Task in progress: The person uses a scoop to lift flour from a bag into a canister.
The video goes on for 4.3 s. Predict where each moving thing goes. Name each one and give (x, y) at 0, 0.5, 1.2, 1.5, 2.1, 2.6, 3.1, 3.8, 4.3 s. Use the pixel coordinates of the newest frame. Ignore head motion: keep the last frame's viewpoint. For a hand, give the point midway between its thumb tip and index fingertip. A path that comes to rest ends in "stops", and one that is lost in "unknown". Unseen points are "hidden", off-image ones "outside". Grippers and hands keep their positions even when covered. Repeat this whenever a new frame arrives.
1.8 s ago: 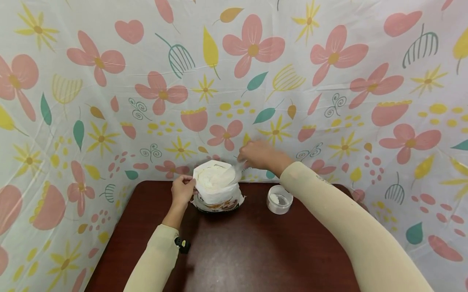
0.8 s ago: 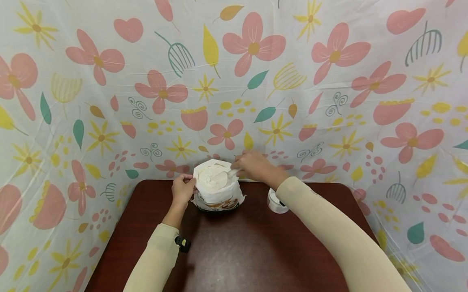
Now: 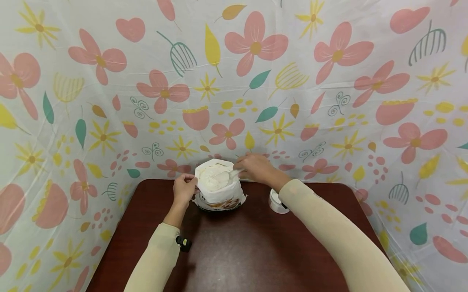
clear plastic scoop: (231, 175) (232, 174) (235, 173) (235, 172) (237, 172) (237, 172) (239, 170) (256, 170) (275, 176)
right hand: (243, 175) (247, 170) (255, 170) (256, 172) (256, 174) (257, 175) (261, 173) (281, 175) (300, 182)

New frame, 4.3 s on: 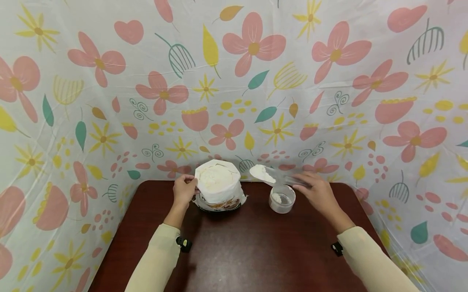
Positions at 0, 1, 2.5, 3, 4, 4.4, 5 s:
clear plastic scoop: (274, 176) (299, 189) (299, 191) (297, 190) (298, 187) stops
right hand: (300, 182) (323, 194) (317, 186) (316, 185) (314, 178) (316, 179) (319, 183)

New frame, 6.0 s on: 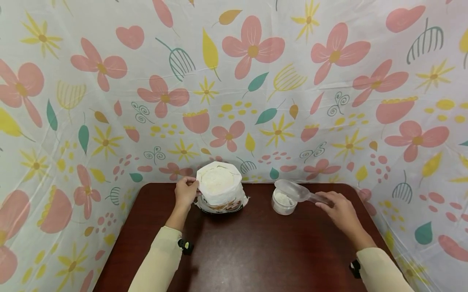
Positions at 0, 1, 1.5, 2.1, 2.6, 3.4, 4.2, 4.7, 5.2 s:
clear plastic scoop: (299, 192) (294, 184) (286, 176) (269, 171) (257, 169) (247, 164) (243, 166) (241, 166) (237, 168)
right hand: (324, 200) (320, 192) (313, 182) (297, 172) (283, 167) (270, 159) (261, 159) (258, 161) (253, 163)

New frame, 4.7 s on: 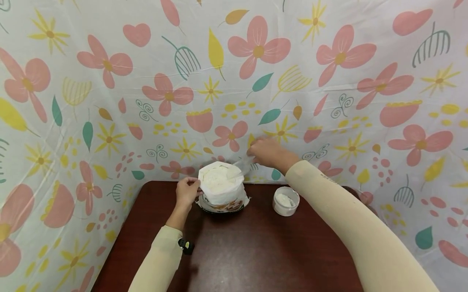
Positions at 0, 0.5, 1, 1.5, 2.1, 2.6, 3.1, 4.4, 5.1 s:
clear plastic scoop: (244, 166) (240, 167) (237, 170) (235, 172) (234, 173) (235, 172) (237, 170) (238, 172) (244, 171)
right hand: (260, 161) (256, 163) (251, 166) (248, 169) (248, 170) (251, 168) (256, 167) (260, 174) (267, 173)

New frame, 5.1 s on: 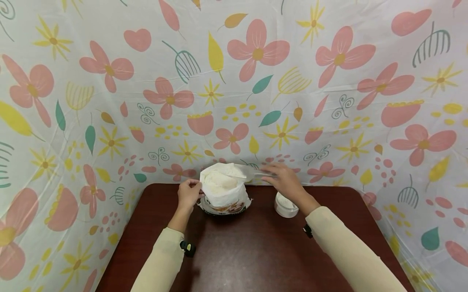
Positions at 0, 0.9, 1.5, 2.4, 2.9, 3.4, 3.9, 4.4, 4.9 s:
clear plastic scoop: (245, 173) (271, 175) (292, 180) (308, 192) (310, 195) (308, 194) (306, 193) stops
right hand: (269, 175) (296, 179) (320, 185) (335, 195) (335, 195) (329, 193) (324, 190) (321, 189) (321, 183)

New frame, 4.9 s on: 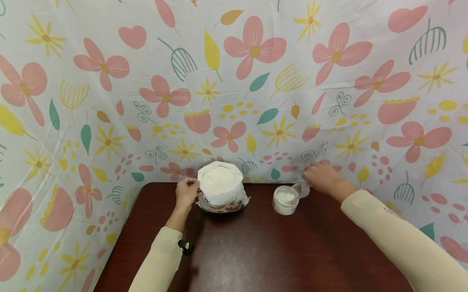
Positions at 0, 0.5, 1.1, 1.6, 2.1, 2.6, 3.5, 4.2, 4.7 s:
clear plastic scoop: (301, 189) (301, 188) (303, 188) (305, 189) (303, 193) (306, 194) (304, 189) (291, 173) (278, 166)
right hand: (318, 181) (318, 177) (320, 181) (324, 187) (327, 195) (331, 202) (329, 198) (318, 178) (306, 168)

